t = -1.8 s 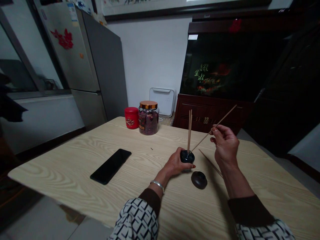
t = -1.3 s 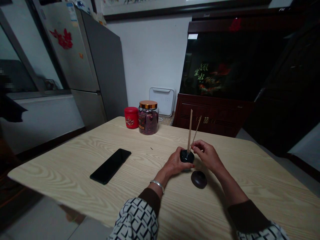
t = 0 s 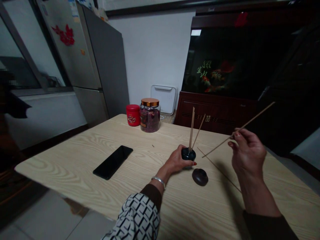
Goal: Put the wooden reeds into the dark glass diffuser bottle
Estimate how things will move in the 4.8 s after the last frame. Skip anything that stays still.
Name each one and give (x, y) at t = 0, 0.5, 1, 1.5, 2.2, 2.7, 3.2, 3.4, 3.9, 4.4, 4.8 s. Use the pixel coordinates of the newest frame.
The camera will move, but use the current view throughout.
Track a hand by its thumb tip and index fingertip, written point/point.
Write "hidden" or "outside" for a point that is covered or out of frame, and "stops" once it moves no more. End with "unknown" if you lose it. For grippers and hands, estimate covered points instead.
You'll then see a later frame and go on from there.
dark glass diffuser bottle: (189, 155) (187, 155) (188, 155) (188, 155) (188, 154) (187, 155) (188, 154) (190, 146) (196, 146) stops
thin wooden reed: (238, 130) (213, 127) (204, 129) (204, 129) (204, 129) hidden hidden hidden hidden hidden hidden
thin wooden reed: (220, 172) (220, 172) (213, 163) (219, 166) (233, 127) (199, 132) hidden hidden hidden hidden hidden
bunch of wooden reeds: hidden hidden hidden hidden hidden hidden (195, 128) (197, 122) (202, 120) stops
left hand: (196, 165)/(188, 151) (196, 165)/(188, 151) (196, 165)/(188, 151) (196, 165)/(188, 151) (196, 165)/(188, 151) (195, 165)/(188, 151) (194, 169)/(187, 147) (192, 163)/(184, 143) (186, 156)/(185, 145) (189, 98)/(182, 56) (187, 127)/(182, 94)
right hand: (234, 132)/(235, 130) (209, 131)/(210, 128) (213, 158)/(213, 160) (217, 164)/(218, 167) (224, 132)/(227, 131) (197, 138)/(197, 139) (186, 156)/(188, 149) (188, 146)/(191, 141) (210, 156)/(208, 148) outside (303, 124)/(290, 88)

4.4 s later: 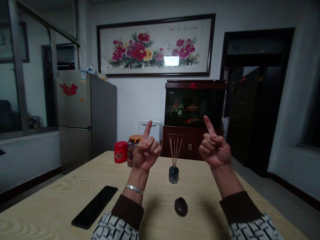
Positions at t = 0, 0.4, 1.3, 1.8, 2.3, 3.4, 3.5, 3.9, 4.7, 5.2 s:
dark glass diffuser bottle: (174, 175) (174, 175) (171, 180) (170, 181) (169, 183) stops
dark round lid: (181, 207) (181, 207) (181, 207) (181, 207) (181, 207) (170, 172) stops
bunch of wooden reeds: (175, 151) (175, 151) (177, 157) (195, 146) (195, 189) (199, 195) stops
left hand: (152, 145)/(150, 124) (156, 159)/(155, 138) (174, 188)/(168, 172) (174, 189)/(170, 176) (174, 191)/(170, 178) stops
right hand: (211, 138)/(205, 119) (206, 152)/(201, 134) unknown

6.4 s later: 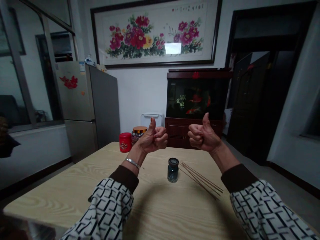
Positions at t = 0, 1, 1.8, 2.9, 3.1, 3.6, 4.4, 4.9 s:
dark round lid: (174, 162) (172, 160) (173, 161) (186, 181) (184, 190) (179, 193) stops
thin wooden reed: hidden hidden hidden hidden hidden hidden (187, 144) (175, 150)
right hand: (205, 115)/(201, 135) (166, 162)/(175, 158) (172, 168)/(167, 156) (183, 182)/(188, 176) (183, 193)/(187, 186) (197, 178)/(199, 181) (183, 146)/(185, 148) (186, 165)/(187, 168)

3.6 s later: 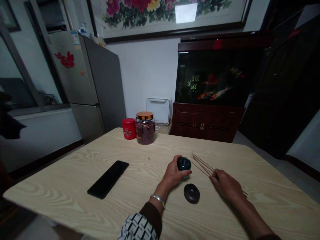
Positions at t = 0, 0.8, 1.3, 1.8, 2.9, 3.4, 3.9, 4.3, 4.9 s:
thin wooden reed: hidden (204, 134) (186, 141) (186, 141) hidden hidden hidden hidden hidden
thin wooden reed: hidden hidden hidden hidden hidden (213, 170) (219, 143) (214, 134) (192, 137)
right hand: (213, 175)/(215, 178) (200, 137)/(201, 140) (200, 160)/(201, 163) (209, 166)/(209, 169) (207, 154)/(207, 156) (216, 168)/(215, 171) (217, 147)/(218, 144) (209, 138)/(211, 136) (201, 153)/(201, 154)

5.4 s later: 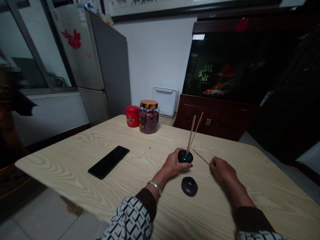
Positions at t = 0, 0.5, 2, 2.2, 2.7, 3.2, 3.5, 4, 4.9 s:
thin wooden reed: (213, 168) (226, 138) hidden hidden hidden hidden hidden hidden hidden
thin wooden reed: hidden hidden (210, 167) (211, 165) (210, 168) (234, 143) (225, 130) (200, 131) hidden
thin wooden reed: hidden hidden hidden hidden hidden (217, 175) (217, 175) (217, 175) (218, 158)
right hand: (212, 164)/(211, 167) (226, 137)/(229, 135) (210, 163)/(208, 164) (209, 162)/(207, 161) (210, 164)/(208, 165) (232, 138)/(235, 135) (226, 128)/(232, 127) (198, 134)/(201, 132) (218, 155)/(217, 156)

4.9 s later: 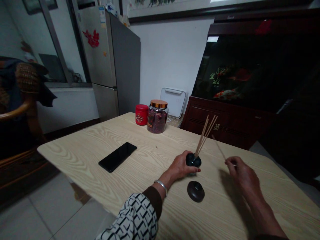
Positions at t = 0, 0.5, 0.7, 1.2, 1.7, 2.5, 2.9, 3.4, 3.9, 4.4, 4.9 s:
dark glass diffuser bottle: (194, 161) (194, 162) (193, 162) (193, 161) (194, 152) (208, 157) (208, 157) (208, 157) (194, 152) (192, 165) (193, 166)
thin wooden reed: (229, 165) (234, 133) (222, 133) (210, 137) hidden hidden hidden hidden hidden hidden hidden
bunch of wooden reeds: hidden hidden hidden hidden (206, 128) (223, 126) (223, 126) (223, 126) (206, 127) (202, 133) (226, 177)
left hand: (201, 172)/(195, 155) (201, 172)/(194, 155) (201, 172)/(194, 155) (199, 173)/(194, 154) (191, 167)/(187, 148) (208, 129)/(208, 103) (204, 124)/(200, 90) (196, 135)/(197, 116) (187, 163)/(186, 149) (198, 179)/(196, 161) (198, 180)/(194, 160)
right hand: (229, 163)/(228, 164) (232, 134)/(234, 136) (220, 135)/(221, 137) (195, 166)/(197, 156) (194, 152)/(197, 145) (266, 129)/(255, 109) (312, 129)/(300, 94) (245, 139)/(234, 125) (191, 153)/(195, 147) (197, 146)/(192, 150) (228, 178)/(231, 182)

